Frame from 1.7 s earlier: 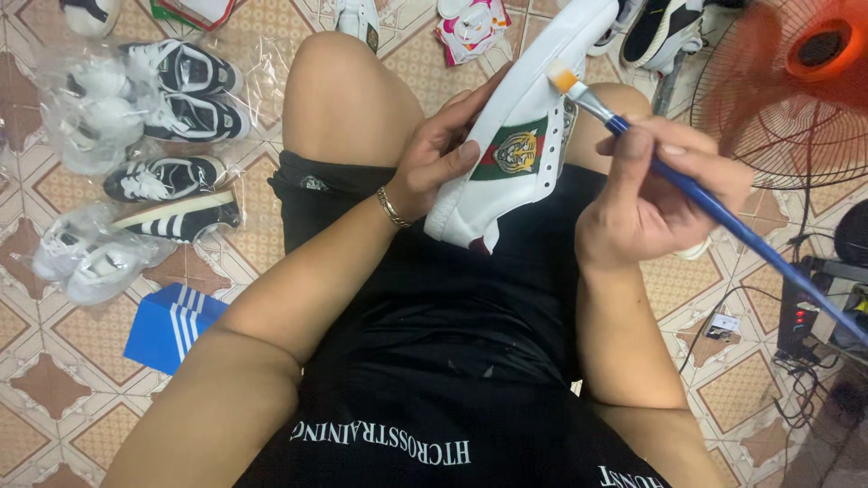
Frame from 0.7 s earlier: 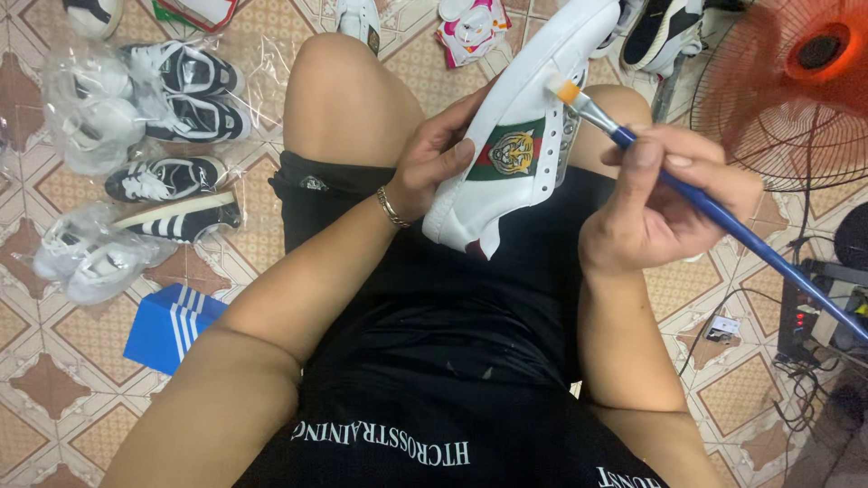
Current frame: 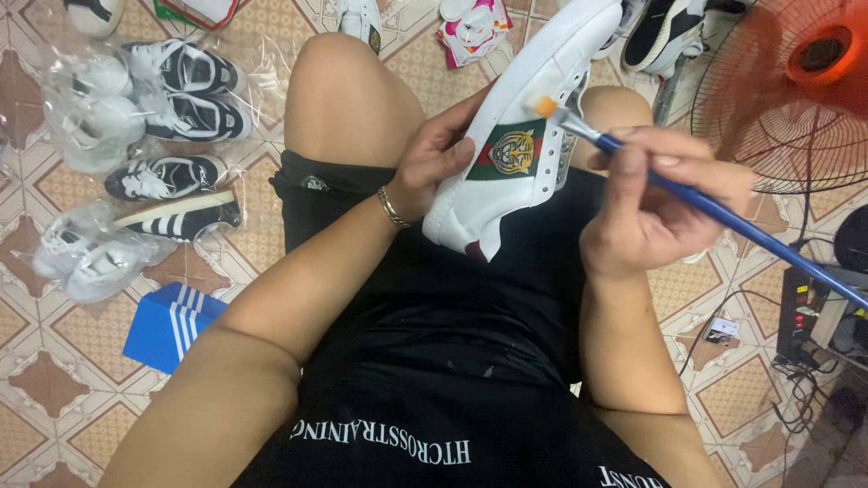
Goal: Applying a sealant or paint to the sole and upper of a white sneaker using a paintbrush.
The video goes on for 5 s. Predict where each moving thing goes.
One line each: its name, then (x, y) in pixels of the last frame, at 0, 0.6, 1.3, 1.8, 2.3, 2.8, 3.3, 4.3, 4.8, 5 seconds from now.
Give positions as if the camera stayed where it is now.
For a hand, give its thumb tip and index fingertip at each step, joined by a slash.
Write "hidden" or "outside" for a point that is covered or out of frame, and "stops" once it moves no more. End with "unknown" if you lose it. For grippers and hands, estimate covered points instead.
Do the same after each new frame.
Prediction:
blue-handled paintbrush: (705, 205) (719, 185) (711, 151) (697, 153) (703, 160) (717, 161) (711, 166) (717, 168) (710, 208) (713, 215)
left hand: (471, 146)/(499, 89) (474, 145)/(499, 87) (477, 147)/(500, 88) (476, 148)/(503, 88) (473, 146)/(500, 88) (471, 148)/(502, 90) (471, 147)/(505, 90) (472, 149)/(508, 93) (466, 140)/(505, 112) (461, 135)/(500, 113)
right hand: (638, 147)/(672, 170) (660, 137)/(695, 163) (665, 110)/(695, 136) (653, 115)/(682, 141) (666, 118)/(696, 148) (670, 116)/(698, 149) (676, 123)/(704, 154) (672, 120)/(698, 150) (643, 143)/(676, 169) (644, 152)/(673, 175)

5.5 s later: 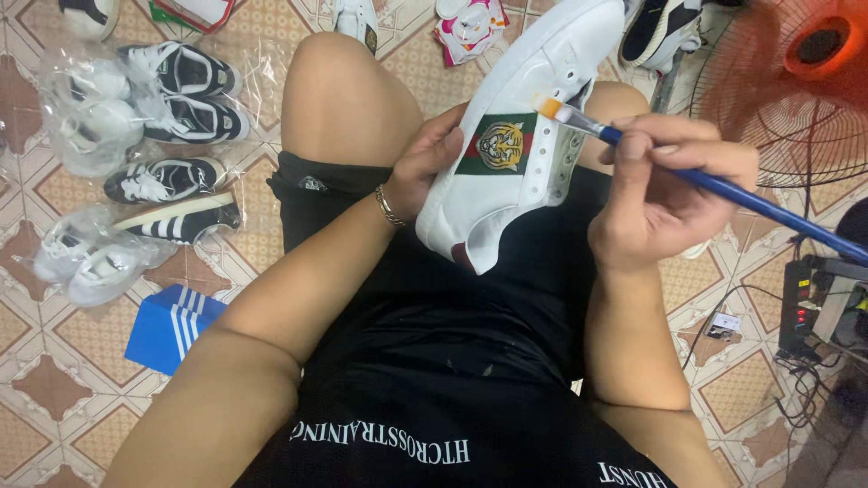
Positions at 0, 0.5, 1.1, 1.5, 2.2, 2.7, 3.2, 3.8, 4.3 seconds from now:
white sneaker with green-red stripe and tiger patch: (515, 134) (517, 136) (520, 140) (521, 140) (506, 120) (498, 111) (496, 112) (495, 116) (483, 108)
blue-handled paintbrush: (708, 183) (708, 200) (721, 213) (716, 216) (824, 203) (793, 215) (775, 219) (768, 217) (771, 228)
left hand: (462, 139)/(498, 110) (462, 140)/(501, 112) (468, 145)/(507, 112) (469, 146)/(507, 112) (444, 124)/(489, 110) (438, 104)/(486, 98) (438, 100)/(487, 88) (435, 100)/(510, 125) (450, 90)/(522, 126)
right hand: (641, 137)/(676, 159) (641, 136)/(677, 159) (665, 141)/(695, 170) (654, 141)/(683, 167) (819, 186)/(827, 207) (778, 189)/(806, 198) (720, 176)/(743, 190) (711, 173)/(737, 189) (766, 204)/(781, 219)

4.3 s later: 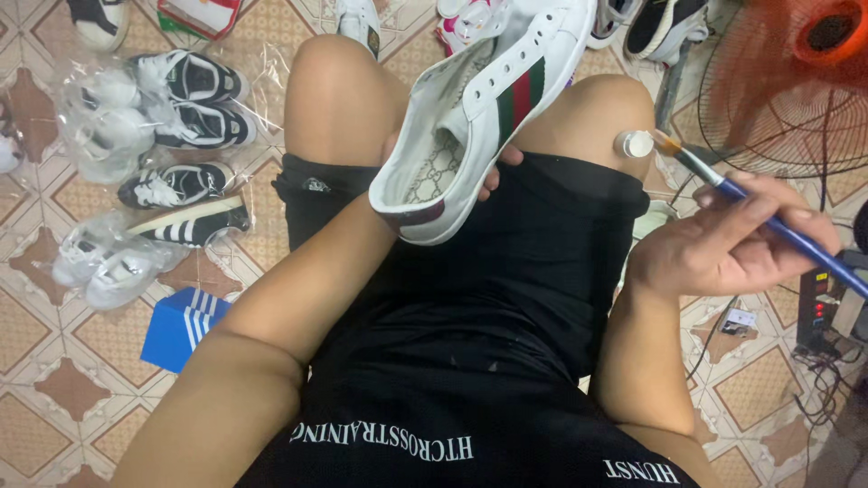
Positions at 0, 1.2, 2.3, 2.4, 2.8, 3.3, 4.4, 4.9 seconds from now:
blue-handled paintbrush: (773, 224) (709, 209) (690, 232) (690, 237) (690, 242) (685, 249) (669, 254) (674, 272)
left hand: (447, 92)/(521, 125) (455, 130)/(514, 176) (439, 144)/(500, 194) (438, 143)/(501, 194) (431, 141)/(504, 193) (416, 136)/(503, 189) unknown
right hand: (767, 199)/(782, 215) (676, 158)/(710, 186) (646, 172)/(676, 200) (640, 177)/(671, 206) (643, 182)/(674, 211) (638, 183)/(668, 209) (621, 185)/(648, 207) (617, 196)/(646, 223)

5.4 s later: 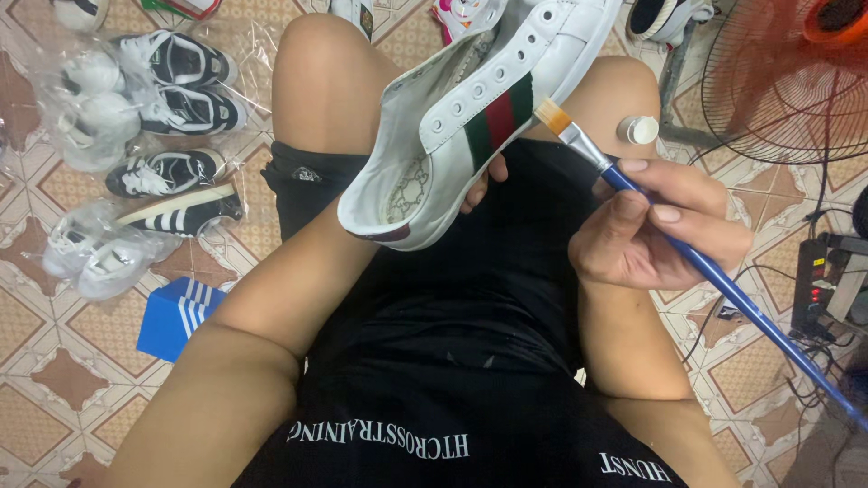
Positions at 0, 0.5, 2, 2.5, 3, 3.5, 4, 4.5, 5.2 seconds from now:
white sneaker with green-red stripe and tiger patch: hidden hidden (499, 120) (502, 121) (501, 119) (497, 116) (498, 116) (502, 118) (491, 96)
blue-handled paintbrush: (697, 260) (721, 226) (770, 236) (749, 262) (771, 236) (766, 237) (763, 234) (770, 230) (856, 191)
right hand: (644, 196)/(673, 220) (663, 180)/(700, 202) (719, 169)/(749, 203) (697, 189)/(729, 223) (720, 159)/(750, 201) (722, 165)/(747, 204) (718, 168)/(749, 205) (735, 159)/(757, 194) (830, 157)/(839, 181)

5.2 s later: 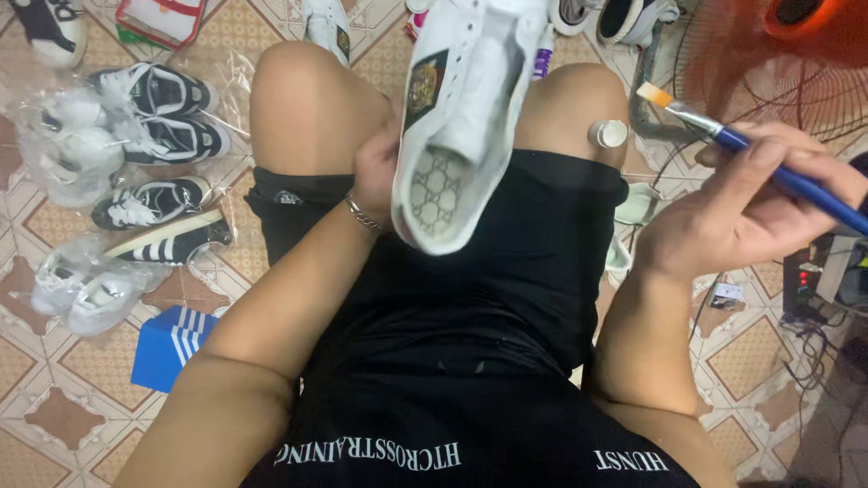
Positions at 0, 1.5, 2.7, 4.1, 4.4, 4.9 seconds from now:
white sneaker with green-red stripe and tiger patch: (462, 111) (448, 92) (444, 112) stops
blue-handled paintbrush: (800, 183) (736, 237) (590, 198) (578, 205) stops
left hand: (406, 107)/(459, 95) (399, 101)/(407, 65) (420, 103)/(402, 60) (425, 106)/(407, 61) stops
right hand: (774, 152)/(785, 174) (706, 187)/(716, 211) (521, 166)/(547, 176) (499, 167)/(525, 177) stops

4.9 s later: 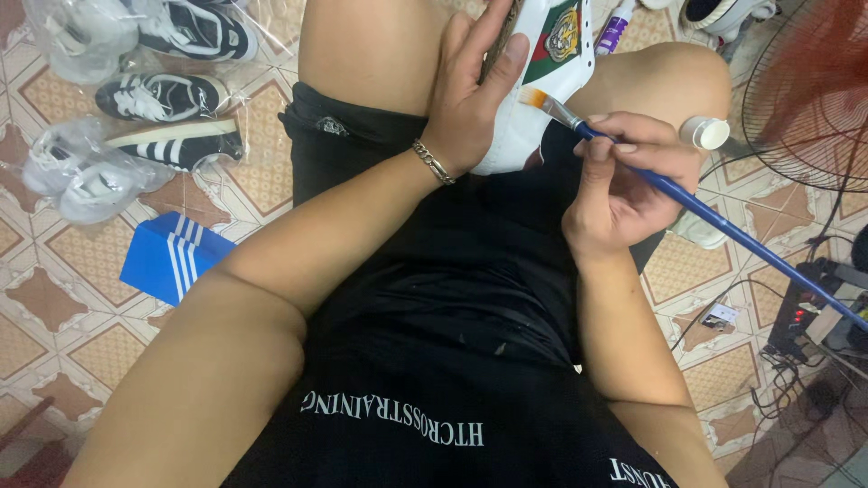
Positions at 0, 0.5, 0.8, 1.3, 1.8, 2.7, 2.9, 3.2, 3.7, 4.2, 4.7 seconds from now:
blue-handled paintbrush: (681, 198) (704, 204) (701, 201) (712, 206) (699, 202) (713, 202) (731, 204) (732, 203) (733, 224) (715, 219) (729, 229)
right hand: (602, 137)/(628, 153) (634, 132)/(655, 151) (617, 132)/(642, 150) (637, 135)/(657, 153) (634, 137)/(655, 157) (645, 132)/(668, 154) (660, 127)/(683, 148) (660, 125)/(681, 146) (664, 135)/(682, 161) (654, 132)/(671, 158) (657, 132)/(674, 157)

